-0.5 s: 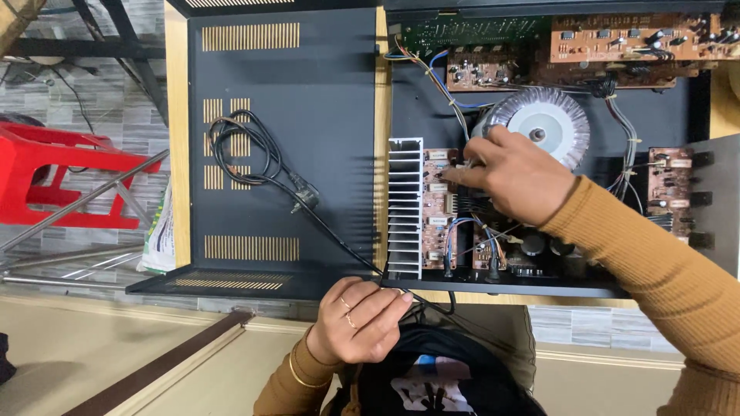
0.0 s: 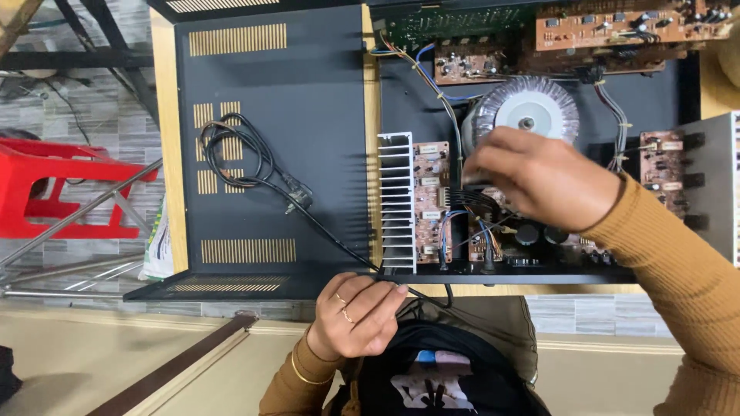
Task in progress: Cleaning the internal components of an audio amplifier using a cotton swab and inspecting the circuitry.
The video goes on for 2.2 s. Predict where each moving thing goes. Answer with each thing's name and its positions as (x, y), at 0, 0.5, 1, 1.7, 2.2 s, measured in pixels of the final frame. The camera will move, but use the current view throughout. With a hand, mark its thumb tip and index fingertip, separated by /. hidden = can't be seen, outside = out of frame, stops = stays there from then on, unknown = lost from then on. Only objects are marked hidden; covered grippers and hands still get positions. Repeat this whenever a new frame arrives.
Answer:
right hand: (493, 174)/(472, 172) (450, 196)/(439, 191) (485, 196)/(468, 190) (469, 202)/(464, 191) (493, 210)/(478, 202)

